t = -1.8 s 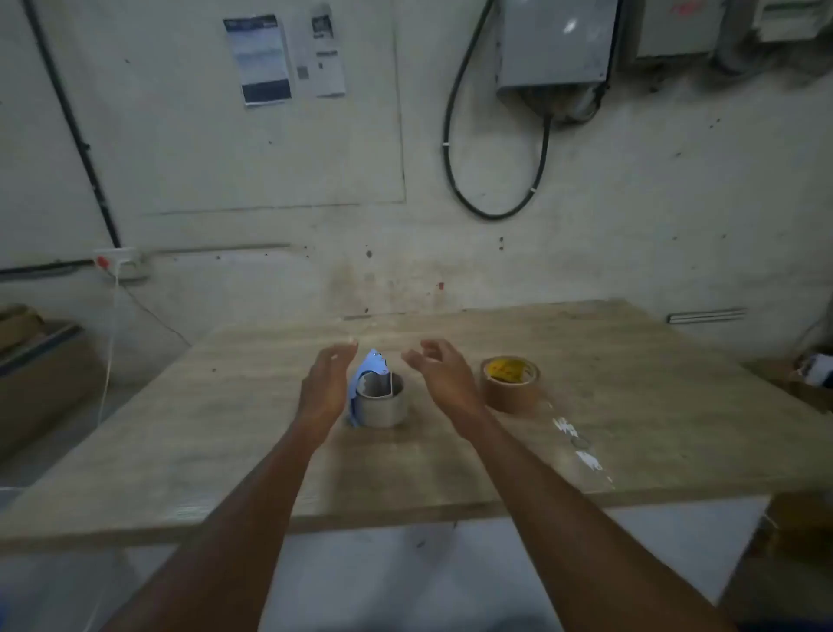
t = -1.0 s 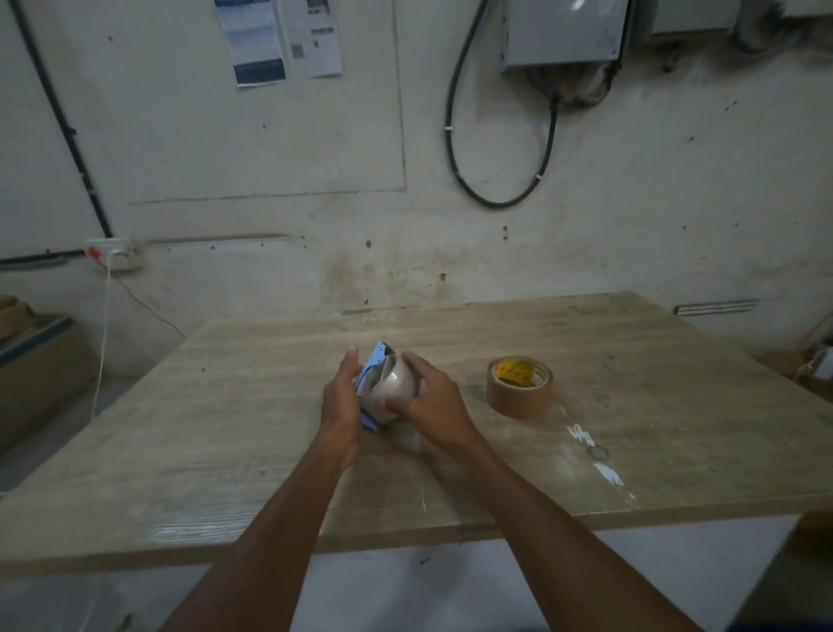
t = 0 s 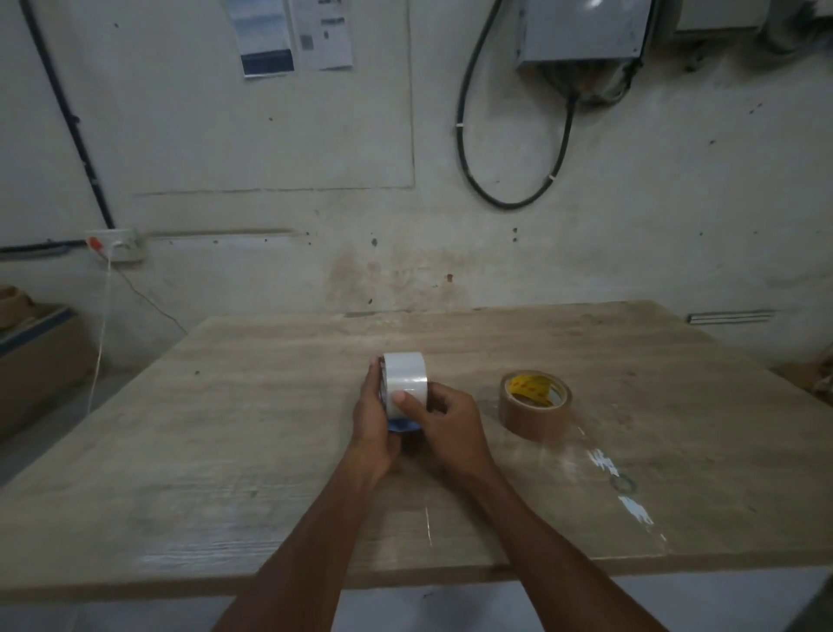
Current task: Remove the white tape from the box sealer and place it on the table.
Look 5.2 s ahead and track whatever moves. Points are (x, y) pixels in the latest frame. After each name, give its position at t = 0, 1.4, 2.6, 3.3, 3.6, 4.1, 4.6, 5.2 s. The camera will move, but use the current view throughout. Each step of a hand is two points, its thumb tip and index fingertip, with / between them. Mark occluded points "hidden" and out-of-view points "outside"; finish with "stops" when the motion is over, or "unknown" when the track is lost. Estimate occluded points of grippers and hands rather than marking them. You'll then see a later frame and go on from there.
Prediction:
blue box sealer: (402, 417) (402, 409) (408, 416) (398, 399) (394, 391) (389, 391) (392, 391) (396, 391)
white tape roll: (405, 383) (395, 369) (406, 375) (417, 371) (442, 364) (464, 361) (470, 353) (522, 287)
left hand: (379, 362)/(413, 375) (382, 373)/(406, 375) (392, 363)/(421, 374) (385, 362)/(422, 370) (373, 363)/(410, 363) (369, 369)/(398, 366) (377, 367)/(403, 367) (373, 365)/(408, 365)
right hand: (398, 393)/(399, 390) (408, 377)/(428, 329) (402, 381)/(417, 345) (424, 370)/(434, 339) (450, 360)/(451, 342) (498, 352)/(448, 354) (502, 348)/(451, 351) (519, 284)/(544, 274)

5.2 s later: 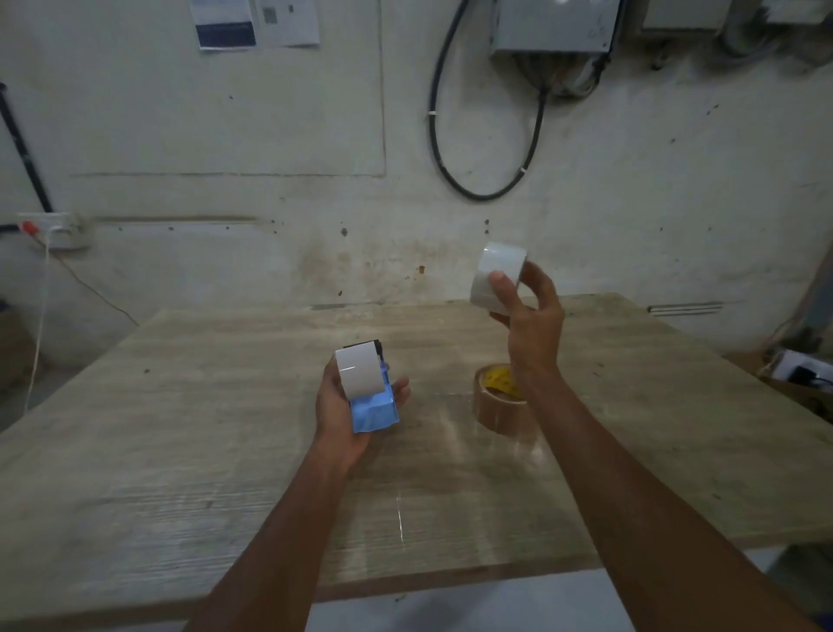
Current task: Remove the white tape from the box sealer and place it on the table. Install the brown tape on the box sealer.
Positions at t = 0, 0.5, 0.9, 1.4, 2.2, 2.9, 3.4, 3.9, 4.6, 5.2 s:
blue box sealer: (367, 387) (371, 386) (374, 385) (376, 385) (375, 389) (373, 388) (373, 387) (382, 388) (388, 387) (381, 386)
white tape roll: (498, 278) (586, 325) (598, 351) (592, 351) (603, 362) stops
brown tape roll: (504, 399) (504, 399) (504, 399) (504, 399) (502, 395) (471, 357) (459, 356) (457, 365) (432, 377) (414, 379)
left hand: (343, 360)/(380, 359) (356, 354)/(385, 351) (350, 354)/(383, 353) (354, 351)/(387, 357) (354, 354)/(384, 358) (353, 352)/(385, 357) (351, 354)/(382, 355) (365, 353)/(394, 358) (372, 355)/(403, 359) (375, 354)/(392, 355)
right hand: (495, 275)/(519, 265) (564, 334)/(597, 312) (578, 358)/(605, 342) (573, 346)/(604, 329) (469, 395)/(511, 366) (461, 351)/(488, 336) (473, 343)/(458, 348) (477, 342)/(452, 360) (452, 349)/(425, 370) (431, 345)/(408, 367)

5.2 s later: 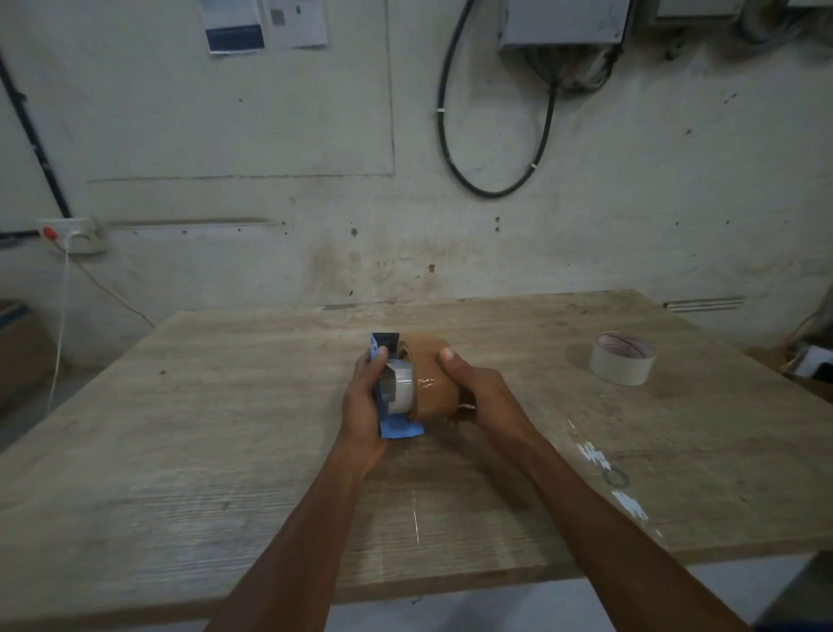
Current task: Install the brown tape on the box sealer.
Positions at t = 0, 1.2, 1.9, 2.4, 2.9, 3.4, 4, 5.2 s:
blue box sealer: (394, 387) (380, 391) (376, 396) (376, 398) (380, 397) (383, 393) (391, 391) (395, 388)
brown tape roll: (428, 381) (404, 378) (397, 385) (397, 388) (403, 389) (410, 391) (420, 398) (426, 401)
left hand: (387, 354)/(405, 355) (360, 348)/(400, 355) (361, 347)/(405, 360) (373, 346)/(414, 360) (379, 345)/(416, 362) (393, 345)/(426, 359) (414, 368)/(415, 353) (420, 371)/(419, 352)
right hand: (445, 345)/(421, 368) (412, 373)/(412, 354) (403, 395)/(408, 369) (397, 353)/(411, 319) (401, 342)/(399, 340) (408, 338)/(407, 340) (421, 339)/(420, 345) (443, 344)/(437, 356)

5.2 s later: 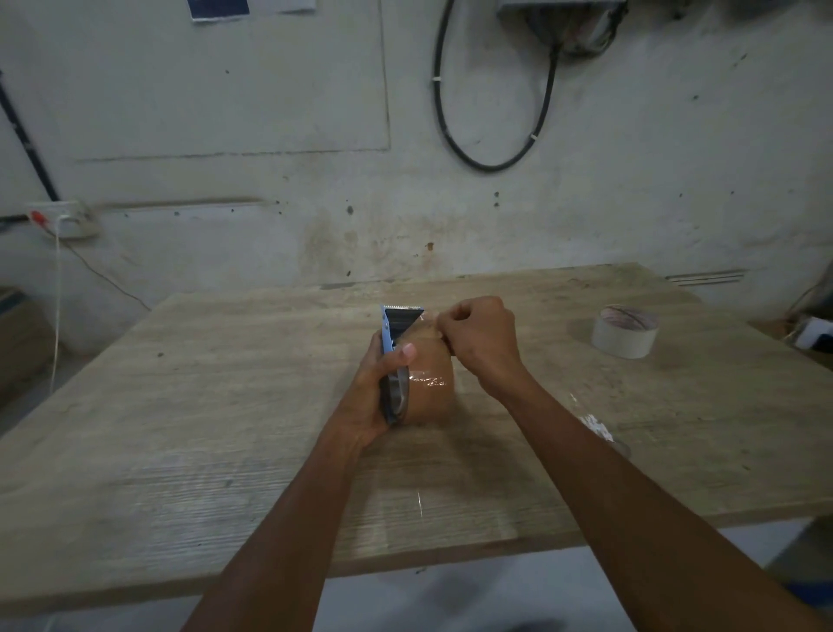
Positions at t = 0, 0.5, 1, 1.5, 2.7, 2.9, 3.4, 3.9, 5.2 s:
brown tape roll: (427, 378) (423, 388) (419, 395) (417, 393) (424, 396) stops
left hand: (421, 346)/(419, 328) (422, 333)/(427, 335) (423, 353)/(423, 335) (416, 350)/(419, 339) (421, 348)/(427, 339) (419, 350)/(427, 344) (421, 350)/(430, 351) (418, 352)/(424, 349) (415, 352)/(418, 355)
right hand: (444, 319)/(438, 331) (428, 307)/(428, 319) (439, 321)/(437, 334) (438, 332)/(435, 340) (430, 331)/(432, 339) (430, 327)/(429, 332) (429, 319)/(425, 322) (425, 315)/(424, 318) (424, 326)/(407, 320)

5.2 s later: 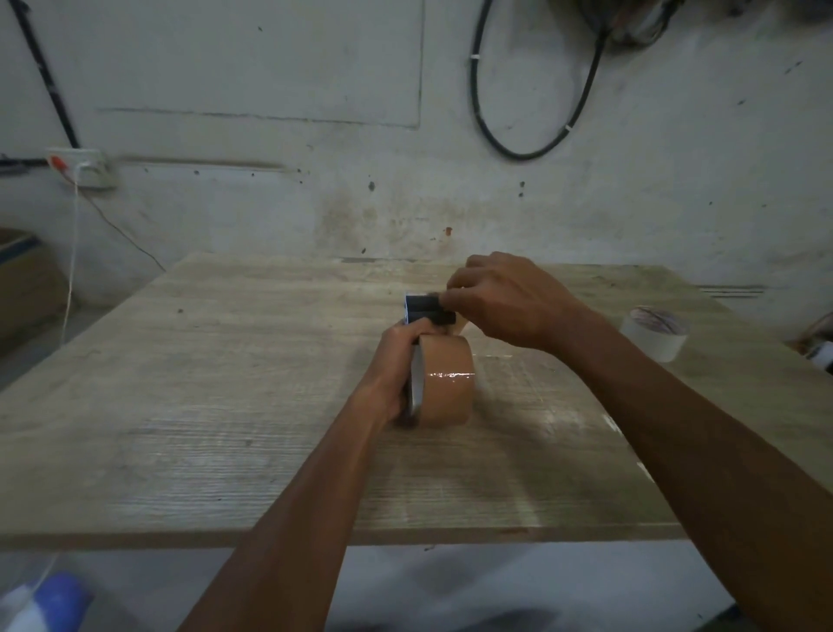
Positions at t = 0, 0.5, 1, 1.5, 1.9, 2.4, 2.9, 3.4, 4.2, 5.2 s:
blue box sealer: (416, 347) (417, 348) (415, 350) (419, 349) (419, 352) (418, 351) (417, 350) (419, 353) (422, 339) (436, 324)
brown tape roll: (446, 379) (449, 379) (446, 381) (448, 383) (446, 384) (446, 384) (442, 384) (445, 385) (464, 360) (483, 343)
left hand: (443, 332)/(445, 335) (447, 331)/(447, 337) (440, 330)/(445, 334) (447, 327)/(449, 325) (452, 335)/(454, 332) (451, 333)/(452, 334) (449, 333)/(448, 331) (454, 321)/(452, 331) (391, 304)/(433, 321) (418, 290)/(440, 292)
right hand: (457, 306)/(439, 298) (441, 293)/(446, 297) (439, 296)/(439, 294) (434, 288)/(431, 281) (448, 274)/(437, 279) (434, 297)/(437, 296) (437, 283)/(436, 282) (441, 286)/(444, 284) (403, 431)/(406, 417) (444, 422)/(448, 377)

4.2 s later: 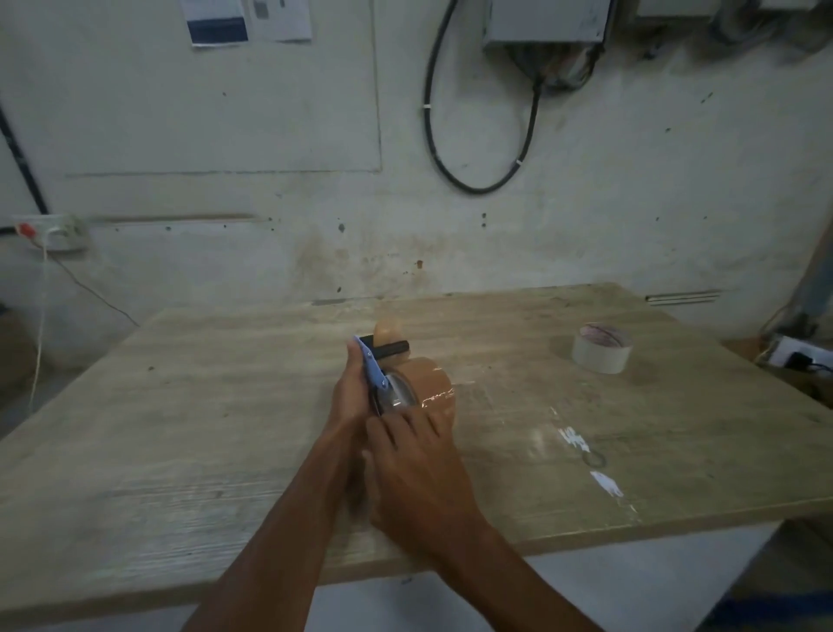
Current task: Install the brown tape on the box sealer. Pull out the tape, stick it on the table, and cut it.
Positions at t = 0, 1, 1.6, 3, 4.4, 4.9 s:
blue box sealer: (383, 375) (393, 360) (426, 357) (436, 522) outside outside
brown tape roll: (423, 391) (438, 374) (466, 364) (459, 622) outside outside
left hand: (352, 345)/(395, 356) (371, 331)/(395, 330) (384, 297)/(408, 326) (420, 400)/(413, 399) (441, 491)/(435, 479) (473, 467)/(463, 435)
right hand: (366, 466)/(370, 452) (409, 453)/(410, 409) (406, 410)/(424, 379) (425, 489)/(425, 537) outside outside

